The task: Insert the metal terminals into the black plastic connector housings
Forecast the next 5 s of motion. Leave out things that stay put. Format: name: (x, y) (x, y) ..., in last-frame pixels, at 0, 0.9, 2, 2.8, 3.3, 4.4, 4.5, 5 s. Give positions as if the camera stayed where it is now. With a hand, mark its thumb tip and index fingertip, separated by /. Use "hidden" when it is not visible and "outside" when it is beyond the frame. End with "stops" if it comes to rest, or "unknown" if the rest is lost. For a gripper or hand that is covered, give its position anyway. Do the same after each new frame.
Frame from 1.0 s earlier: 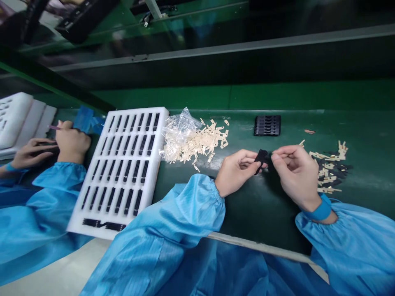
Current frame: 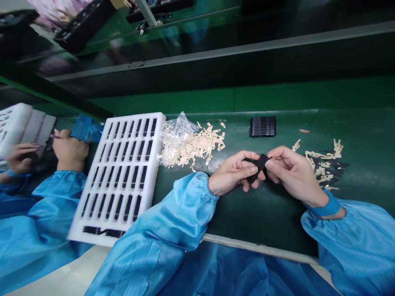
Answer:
black plastic connector housing: (258, 168) (266, 165) (266, 175) (248, 170) (313, 92) stops
black plastic connector housing: hidden hidden hidden hidden hidden (258, 152) (256, 151) (244, 153)
small beige terminal strip: (296, 146) (296, 146) (296, 146) (296, 146) (296, 146) (267, 154) (267, 156) (259, 158)
left hand: (260, 169)/(260, 160) (260, 166)/(259, 161) (259, 170)/(260, 166) (261, 165)/(260, 160) (252, 147)/(254, 136) (257, 154)/(248, 152) (256, 152)/(249, 147) (256, 157)/(251, 159)
right hand: (266, 162)/(267, 161) (271, 157)/(275, 158) (269, 161)/(261, 165) (260, 163)/(264, 163) (260, 155)/(256, 156) (271, 151)/(272, 152) (265, 154)/(268, 153) (261, 160)/(262, 156)

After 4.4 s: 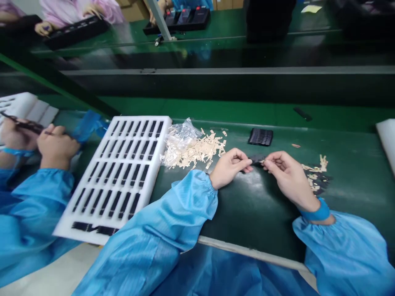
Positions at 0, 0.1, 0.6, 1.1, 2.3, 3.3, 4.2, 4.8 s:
black plastic connector housing: (256, 160) (254, 158) (243, 160) (247, 167) (244, 167) (238, 164) (252, 171) (253, 162)
small beige terminal strip: (264, 163) (263, 164) (256, 166) (257, 170) (254, 167) (253, 162) (258, 166) (262, 163)
left hand: (255, 161)/(247, 159) (254, 160)/(247, 155) (253, 164)/(248, 166) (254, 170)/(252, 170) (253, 169)/(251, 169) (251, 164)/(248, 163) (254, 173)/(253, 166) (255, 169)/(257, 161)
right hand: (267, 160)/(268, 161) (262, 162)/(264, 162) (258, 167)/(259, 164) (258, 168)/(257, 170) (257, 169)/(255, 170) (260, 167)/(253, 165) (257, 168)/(260, 176) (262, 165)/(261, 164)

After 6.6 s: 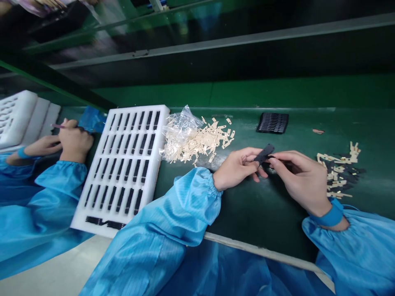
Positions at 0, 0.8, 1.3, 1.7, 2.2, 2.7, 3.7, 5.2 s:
black plastic connector housing: (264, 155) (260, 155) (261, 153) (262, 161) (267, 163) (269, 163) (265, 157) (269, 161)
left hand: (269, 165)/(271, 156) (268, 156)/(261, 158) (263, 159)/(267, 149) (263, 168)/(265, 160) (276, 169)/(267, 164) (281, 170)/(269, 167) (272, 164)/(267, 159) (271, 161)/(264, 159)
right hand: (272, 161)/(270, 160) (281, 162)/(283, 145) (279, 158)/(276, 150) (272, 161)/(273, 161) (275, 163)/(278, 168) (275, 164)/(280, 170) (291, 153)/(293, 149) (280, 155)/(281, 159)

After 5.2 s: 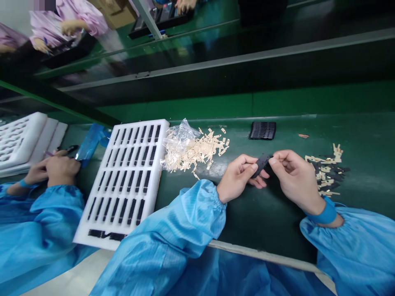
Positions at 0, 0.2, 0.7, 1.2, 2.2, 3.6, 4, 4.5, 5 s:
black plastic connector housing: (261, 164) (261, 165) (262, 168) (261, 166) (262, 168) (263, 170) (266, 179) (263, 172) (263, 164)
left hand: (261, 165)/(257, 164) (260, 166)/(258, 164) (260, 168)/(263, 169) (259, 166)/(262, 166) (261, 167)/(262, 168) (261, 169)/(262, 170) (264, 176)/(263, 177) (263, 171)/(266, 172) (261, 165)/(260, 163)
right hand: (270, 159)/(272, 162) (270, 158)/(273, 162) (269, 161)/(269, 163) (264, 165)/(267, 168) (276, 160)/(277, 164) (270, 164)/(261, 158) (275, 166)/(268, 177) (267, 168)/(259, 159) (265, 167)/(263, 155)

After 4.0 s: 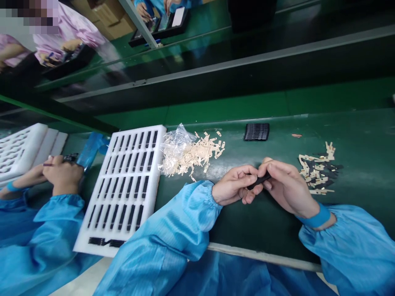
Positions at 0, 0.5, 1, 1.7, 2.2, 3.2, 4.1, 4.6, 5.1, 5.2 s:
black plastic connector housing: (259, 179) (250, 174) (250, 167) (251, 168) (279, 137) (352, 109) stops
black plastic connector housing: hidden hidden hidden hidden hidden hidden (250, 148) (254, 155) (259, 164) (252, 161)
left hand: (258, 177)/(258, 178) (256, 172)/(261, 173) (254, 166)/(255, 164) (255, 166)/(256, 166) (249, 160)/(255, 164) (249, 161)/(251, 164) (251, 151)/(248, 148) (269, 184)/(265, 158) (257, 172)/(257, 170) (255, 170)/(255, 167)
right hand: (267, 166)/(262, 177) (261, 169)/(253, 160) (259, 168)/(258, 156) (261, 161)/(260, 163) (284, 143)/(281, 143) (253, 167)/(248, 168) (257, 163)/(253, 166) unknown

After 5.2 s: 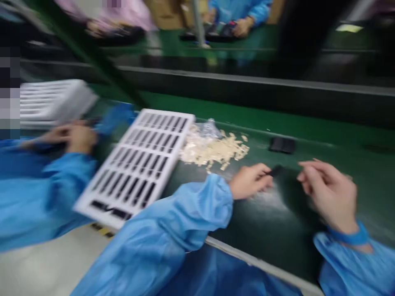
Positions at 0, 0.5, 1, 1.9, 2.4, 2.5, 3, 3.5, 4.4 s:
black plastic connector housing: (273, 172) (274, 171) (275, 172) (275, 173) (266, 166) (265, 166) (264, 168) (267, 174) (263, 169)
small beige terminal strip: hidden hidden hidden (328, 181) (281, 177) (277, 175) (273, 177) stops
left hand: (275, 181)/(275, 179) (275, 177)/(273, 178) (275, 178)/(274, 179) (274, 179)/(273, 179) (273, 174)/(271, 171) (275, 174)/(269, 171) (273, 174)/(264, 175) (270, 178)/(267, 179) (273, 175)/(272, 171)
right hand: (308, 166)/(303, 165) (330, 182)/(332, 186) (323, 186)/(328, 187) (328, 176)/(322, 173) (288, 174)/(290, 173) (281, 174)/(282, 173) (275, 180)/(274, 183) (276, 179)/(274, 180) (278, 179)/(276, 182)

